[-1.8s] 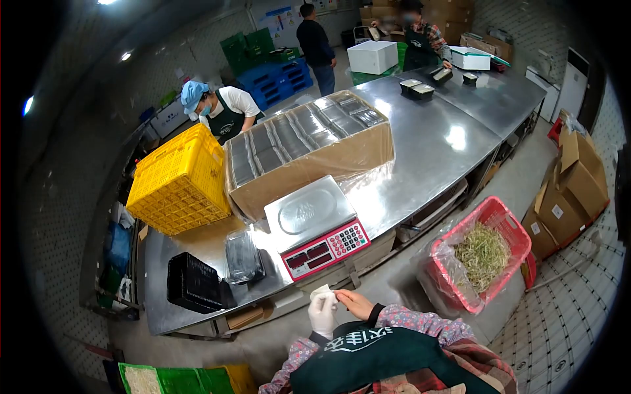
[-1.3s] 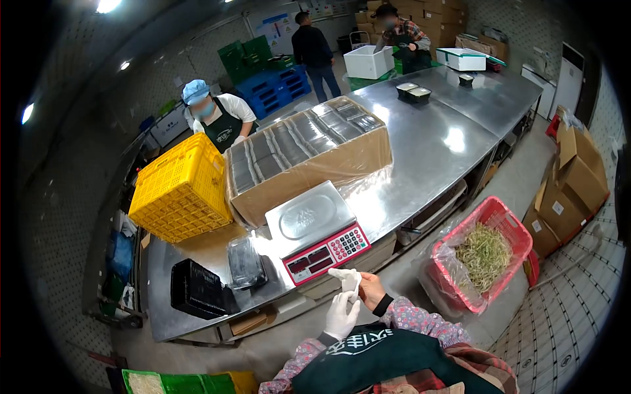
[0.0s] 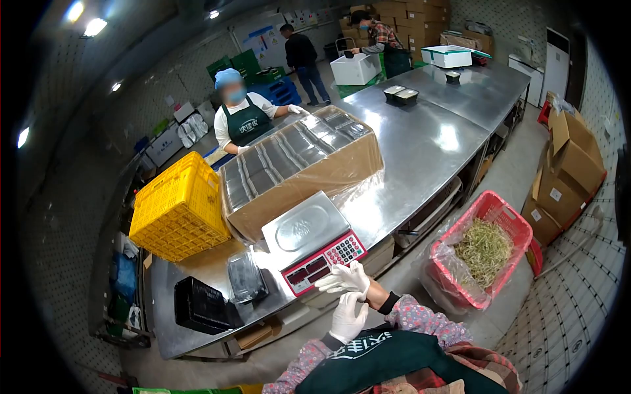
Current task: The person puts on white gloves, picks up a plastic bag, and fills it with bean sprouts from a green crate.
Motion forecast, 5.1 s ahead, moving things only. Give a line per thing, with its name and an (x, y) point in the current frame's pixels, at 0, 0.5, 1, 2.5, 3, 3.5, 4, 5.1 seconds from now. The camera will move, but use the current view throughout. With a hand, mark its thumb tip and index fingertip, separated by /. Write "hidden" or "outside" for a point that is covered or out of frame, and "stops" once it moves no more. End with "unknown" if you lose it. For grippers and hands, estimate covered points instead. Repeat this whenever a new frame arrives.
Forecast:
left hand: (366, 305)/(362, 297) (366, 306)/(363, 299) (364, 308)/(361, 303) (376, 297)/(366, 301) (380, 294)/(373, 297) (386, 291)/(379, 294) (377, 290)/(376, 291) (294, 289)/(285, 284)
right hand: (357, 262)/(331, 270) (355, 270)/(334, 278) (355, 275)/(330, 284) (347, 270)/(325, 278) (361, 242)/(322, 254) (331, 250)/(331, 240) (391, 208)/(383, 192) (269, 280)/(270, 260)

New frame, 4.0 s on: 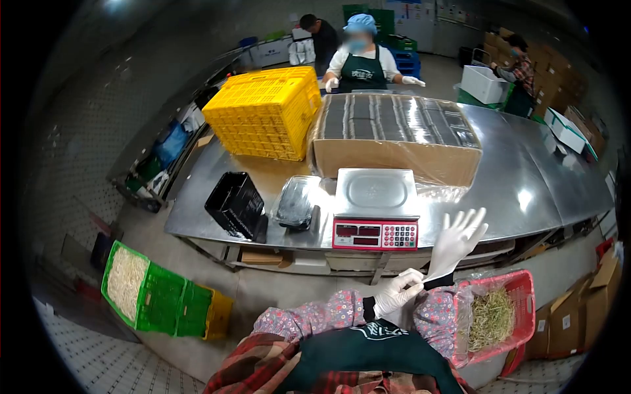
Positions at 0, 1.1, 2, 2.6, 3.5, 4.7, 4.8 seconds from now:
clear plastic lid: (297, 200) (297, 200) (269, 208) (310, 218) stops
left hand: (421, 288)/(419, 289) (354, 242)/(350, 233) (207, 204)/(204, 206) (223, 247)/(223, 251) (274, 246)/(275, 245) (372, 292)/(373, 293) (373, 296)/(375, 296)
right hand: (482, 226)/(479, 208) (328, 220)/(338, 202) (277, 197)/(286, 189) (316, 201)/(323, 196) (301, 230)/(298, 219) (392, 362)/(393, 365) (386, 366)/(388, 368)

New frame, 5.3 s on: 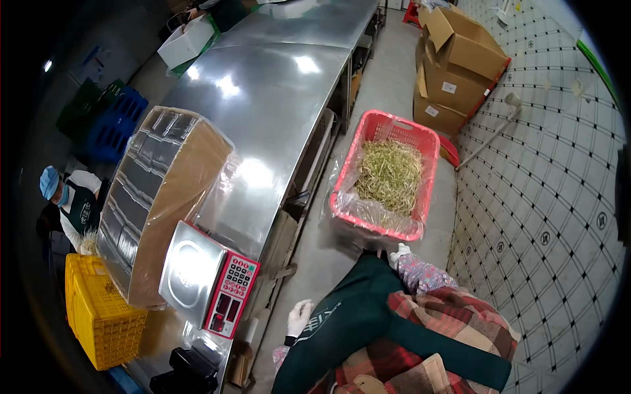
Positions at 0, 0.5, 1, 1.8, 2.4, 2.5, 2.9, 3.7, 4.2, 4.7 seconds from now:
left hand: (309, 304)/(310, 301) (341, 258)/(340, 256) (336, 269)/(334, 267) (347, 262)/(343, 261) (312, 356)/(309, 353) (313, 379)/(311, 376) outside outside outside outside
right hand: (392, 253)/(400, 243) (387, 201)/(390, 194) (393, 202)/(396, 188) (386, 194)/(383, 191) (309, 303)/(311, 292) (305, 334)/(305, 321) (296, 377)/(292, 370) outside outside outside

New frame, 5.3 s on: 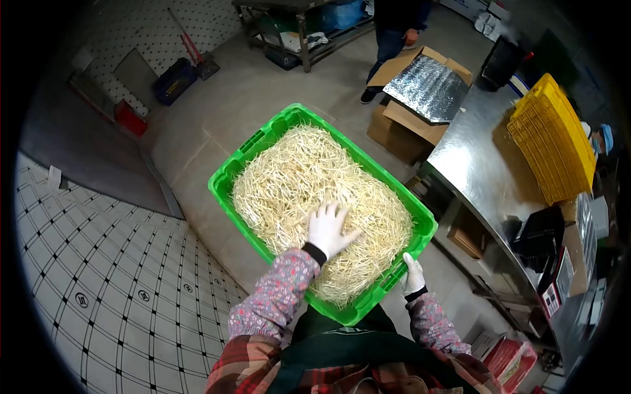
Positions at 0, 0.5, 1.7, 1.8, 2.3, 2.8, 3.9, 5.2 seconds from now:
left hand: (356, 231)/(344, 207) (348, 284)/(351, 266) (293, 270)/(312, 223) (288, 268)/(309, 223) (287, 238)/(301, 218) (300, 245)/(321, 225) (314, 225)/(335, 199) (267, 189)/(288, 153)
right hand: (405, 255)/(402, 250) (406, 256)/(402, 252) (315, 256)/(340, 225) (308, 281)/(332, 245) (340, 263)/(350, 244) (348, 239)/(368, 212) (356, 243)/(365, 217) (305, 243)/(320, 203)

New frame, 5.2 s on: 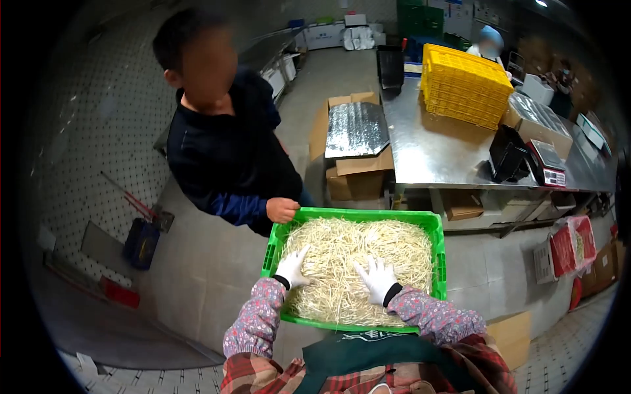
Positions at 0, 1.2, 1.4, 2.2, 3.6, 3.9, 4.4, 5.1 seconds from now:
left hand: (311, 281)/(308, 246) (370, 284)/(388, 237) (374, 275)/(392, 230) (382, 279)/(389, 242) (359, 299)/(351, 267) (357, 295)/(345, 284) (359, 296)/(352, 290) (330, 255)/(316, 229)
right hand: (369, 295)/(359, 261) (401, 297)/(397, 247) (405, 282)/(401, 236) (404, 283)/(406, 239) (398, 250)/(404, 220) (366, 257)/(377, 229) (364, 294)/(359, 252) (376, 296)/(364, 254)

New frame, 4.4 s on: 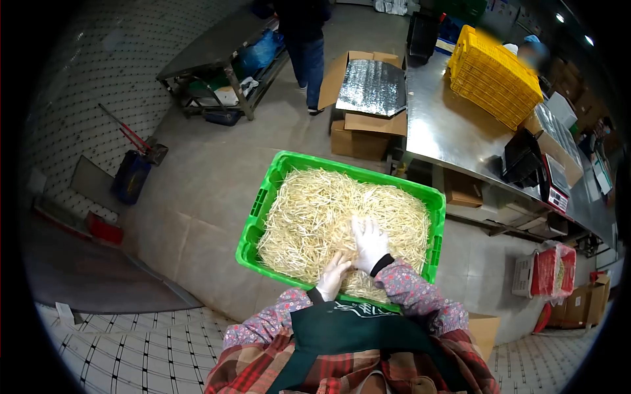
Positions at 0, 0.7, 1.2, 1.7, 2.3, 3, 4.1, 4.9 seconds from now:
green crate of bean sprouts: (342, 231) (342, 231) (342, 231) (342, 231) (348, 231) (349, 230) (349, 231) (357, 239)
left hand: (348, 263)/(341, 253) (326, 212)/(315, 181) (337, 234)/(337, 215) (291, 222)/(292, 214) (268, 183)/(265, 191) (269, 183)/(264, 192) (269, 183)/(264, 192) (263, 189)/(263, 196)
right hand: (355, 261)/(358, 216) (367, 267)/(365, 219) (344, 225)/(346, 209) (400, 226)/(396, 215) (433, 229)/(432, 233) (436, 228)/(435, 236) (435, 229)/(436, 238) (447, 256)/(448, 257)

